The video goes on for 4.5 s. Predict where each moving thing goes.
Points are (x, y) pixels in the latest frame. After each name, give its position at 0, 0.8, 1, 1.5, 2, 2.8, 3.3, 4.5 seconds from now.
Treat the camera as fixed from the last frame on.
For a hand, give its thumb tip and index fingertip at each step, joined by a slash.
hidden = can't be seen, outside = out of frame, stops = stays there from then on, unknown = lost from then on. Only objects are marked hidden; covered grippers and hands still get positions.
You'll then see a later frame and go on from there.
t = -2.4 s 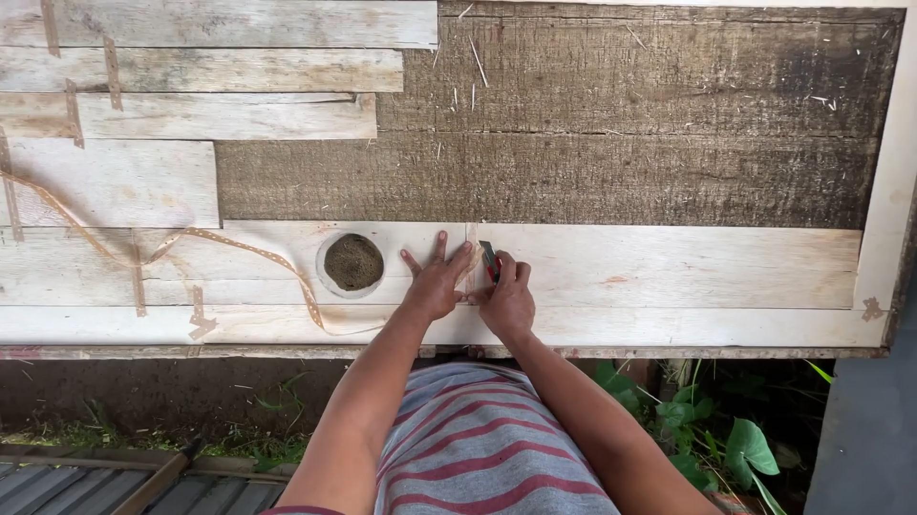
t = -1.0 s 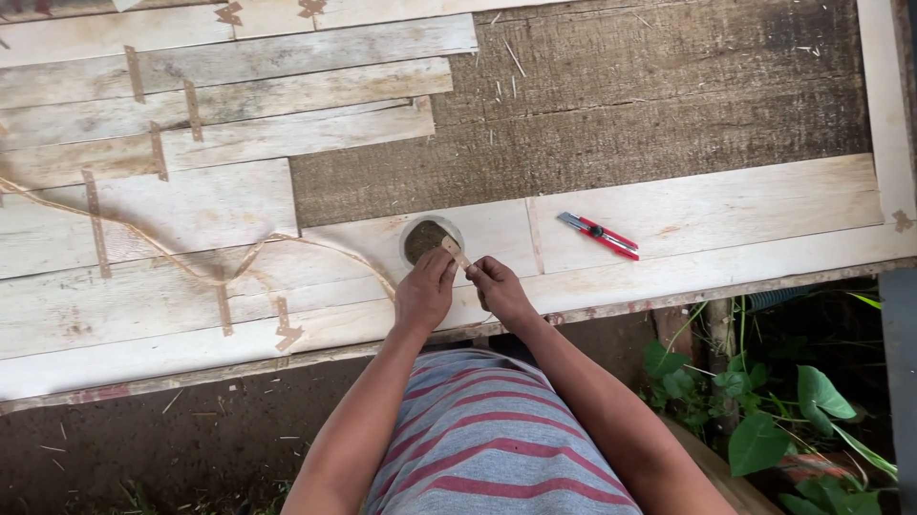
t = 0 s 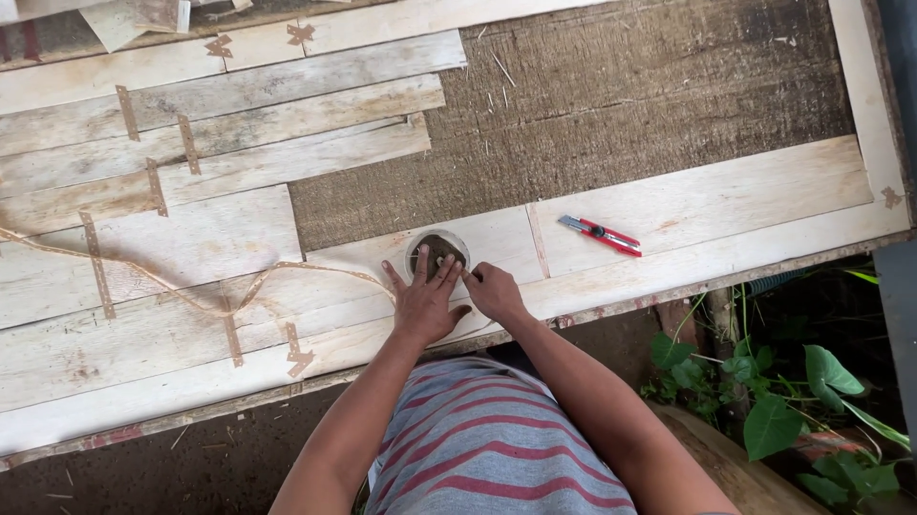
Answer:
long perforated brown paper tape: (277, 266) (282, 265) (290, 274) (298, 284) (314, 237) (288, 227) (284, 225) (311, 245)
left hand: (470, 307)/(460, 264) (471, 299)/(456, 256) (496, 295)/(491, 252) (535, 283)/(526, 238) (558, 284)/(544, 241) (474, 302)/(434, 252) (474, 297)/(456, 251) (553, 297)/(537, 246)
right hand: (469, 276)/(473, 279) (510, 276)/(509, 284) (539, 268)/(537, 277) (563, 251)/(563, 258) (567, 247)/(566, 255) (469, 257)/(477, 262) (466, 253)/(474, 257) (564, 247)/(567, 255)

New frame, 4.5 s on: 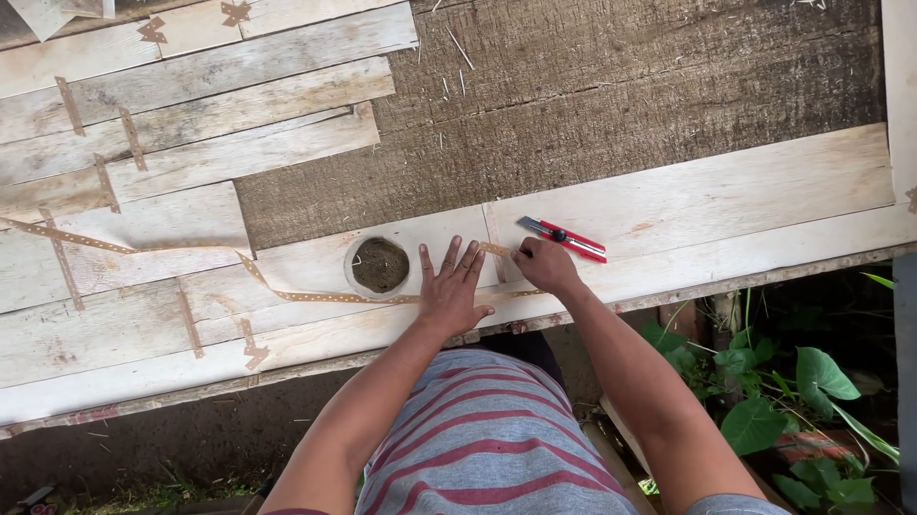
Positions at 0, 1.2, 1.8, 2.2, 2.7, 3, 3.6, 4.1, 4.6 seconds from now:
red utility knife: (565, 237) (565, 237) (565, 237) (565, 237) (565, 237) (558, 231) (539, 236) (517, 263) (517, 271)
long perforated brown paper tape: (241, 253) (254, 249) (255, 249) (252, 250) (253, 251) (266, 242) stops
left hand: (494, 310)/(482, 253) (519, 295)/(498, 242) (519, 311)/(508, 247) (510, 291)/(486, 243) (516, 307)/(509, 252) (518, 305)/(510, 250) (513, 295)/(509, 252) (496, 282)/(507, 251) (495, 279)/(505, 250)
right hand: (514, 254)/(521, 259) (522, 253)/(529, 258) (522, 252)/(529, 257) (522, 252)/(528, 256) (531, 254)/(541, 258) (547, 239)/(564, 242) (537, 243)/(547, 241) (517, 270)/(524, 273) (519, 287)/(526, 286)

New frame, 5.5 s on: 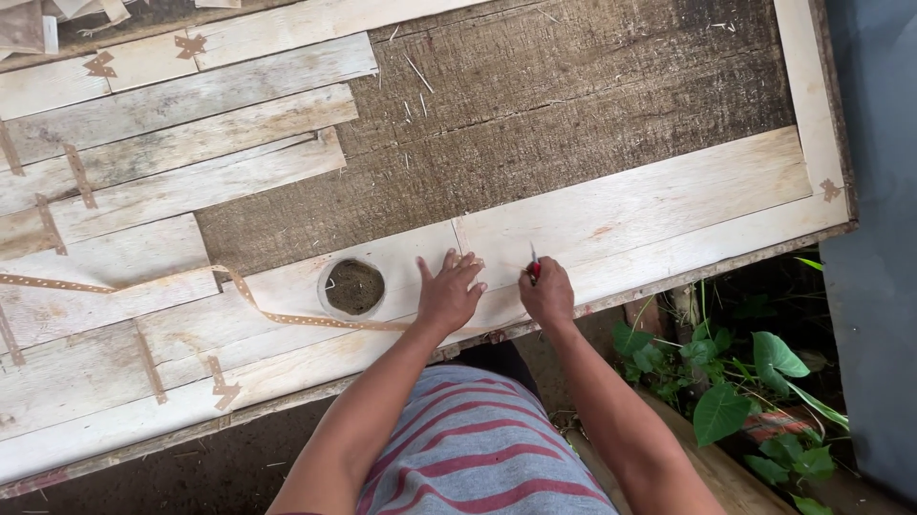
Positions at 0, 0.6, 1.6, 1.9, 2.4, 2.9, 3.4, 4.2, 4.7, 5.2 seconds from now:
red utility knife: (534, 267) (419, 274) (418, 277) (415, 276) (412, 273) (512, 282) (512, 246) (497, 228) stops
long perforated brown paper tape: (228, 270) (201, 276) (199, 280) (199, 280) (205, 279) (208, 283) (235, 283) (246, 277) (254, 277) (255, 271)
left hand: (484, 284)/(480, 267) (392, 286)/(385, 276) (330, 289)/(323, 273) (359, 300)/(348, 272) (371, 304)/(345, 269) (403, 288)/(395, 273) (452, 301)/(449, 277) (474, 297)/(463, 291) (502, 286)/(478, 250) (498, 294)/(471, 255)
right hand: (523, 275)/(531, 276) (410, 289)/(414, 278) (392, 280)/(399, 273) (387, 281)/(396, 274) (390, 281)/(396, 273) (482, 281)/(486, 275) (504, 259)/(508, 258) (503, 238)/(504, 236) stops

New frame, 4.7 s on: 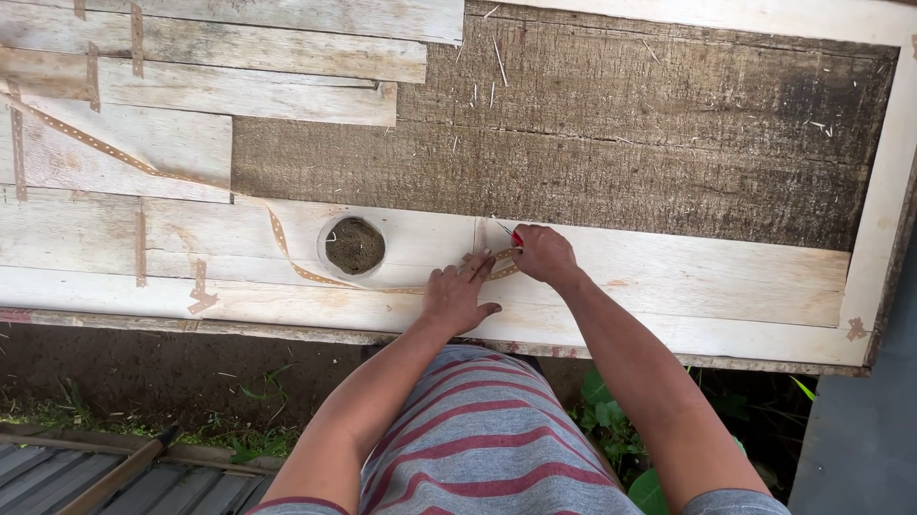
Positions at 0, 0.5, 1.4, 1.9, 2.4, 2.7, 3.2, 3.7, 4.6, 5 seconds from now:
red utility knife: (517, 239) (519, 239) (556, 239) (498, 274) (492, 266) (496, 270) (562, 269) (546, 280) (485, 275) (467, 283)
long perforated brown paper tape: (266, 206) (269, 201) (273, 201) (275, 196) (274, 195) (273, 194) (273, 195) (276, 198) (262, 205) (242, 196)
left hand: (500, 303)/(491, 259) (493, 309)/(482, 261) (494, 300)/(484, 258) (492, 311)/(484, 259) (488, 311)/(481, 256) (491, 310)/(482, 257) (478, 294)/(483, 263) (488, 306)/(489, 261) (366, 260)/(361, 272) (285, 225)/(290, 211)
right hand: (518, 252)/(519, 250) (518, 251)/(521, 249) (540, 228)/(552, 231) (498, 277)/(508, 283) (499, 274)/(504, 278) (502, 287)/(508, 289) (541, 260)/(562, 264) (535, 277)/(543, 278) (477, 281)/(485, 259) (463, 292)/(479, 262)

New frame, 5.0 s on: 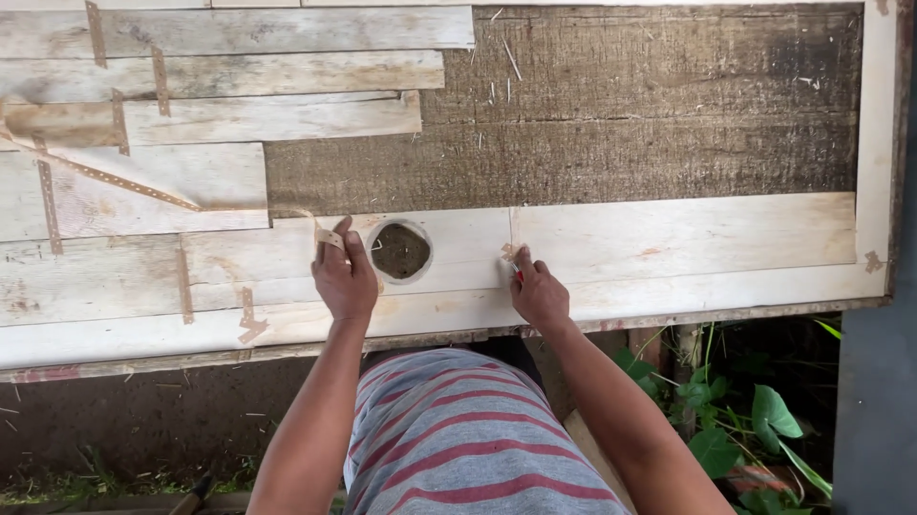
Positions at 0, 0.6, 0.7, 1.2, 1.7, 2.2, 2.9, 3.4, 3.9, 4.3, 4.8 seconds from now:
red utility knife: (517, 272) (508, 268) (498, 270) (553, 282) (469, 315) (449, 310) (456, 308) (460, 292) (464, 287) (460, 281) (523, 342)
long perforated brown paper tape: (307, 213) (299, 224) (299, 222) (307, 226) (305, 229) (298, 235) (297, 234) (298, 233) (301, 234) (302, 235) (311, 237)
left hand: (351, 236)/(351, 222) (336, 259)/(338, 244) (341, 262)/(344, 246) (391, 288)/(402, 279) (450, 322)/(444, 330) (439, 342)/(431, 320) (388, 244)/(386, 243) (409, 261)/(407, 242) (439, 292)/(426, 245) (437, 293)/(425, 244) (445, 302)/(425, 241)
right hand: (516, 280)/(524, 250) (499, 273)/(516, 250) (492, 284)/(504, 256) (533, 283)/(536, 274) (444, 286)/(442, 297) (415, 298)/(420, 295) (436, 294)/(436, 299) (444, 281)/(448, 288) (444, 277)/(451, 286) (445, 282)/(451, 289) (513, 322)/(508, 328)

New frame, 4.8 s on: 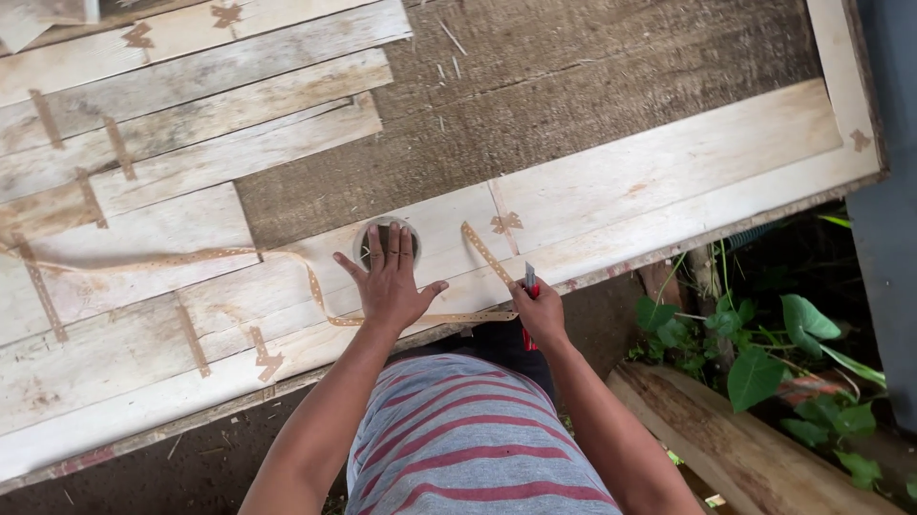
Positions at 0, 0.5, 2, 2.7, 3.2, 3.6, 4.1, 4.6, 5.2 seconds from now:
red utility knife: (530, 303) (558, 316) (577, 302) (582, 280) (578, 276) (578, 276) (578, 280) (583, 273) (612, 284)
long perforated brown paper tape: (295, 256) (316, 254) (339, 262) stops
left hand: (442, 284)/(406, 229) (508, 298)/(505, 244) (527, 302)/(525, 252) (531, 291)/(516, 244) (525, 285)/(514, 243) (536, 285)/(521, 238) (545, 296)/(528, 247) (539, 322)/(543, 276) (520, 296)/(523, 251)
right hand: (515, 287)/(512, 294) (544, 295)/(541, 305) (561, 293)/(562, 302) (569, 276)/(572, 287) (570, 275)/(570, 284) (568, 274)/(571, 283) (568, 277)/(573, 285) (570, 272)/(574, 282) (592, 267)/(611, 273)

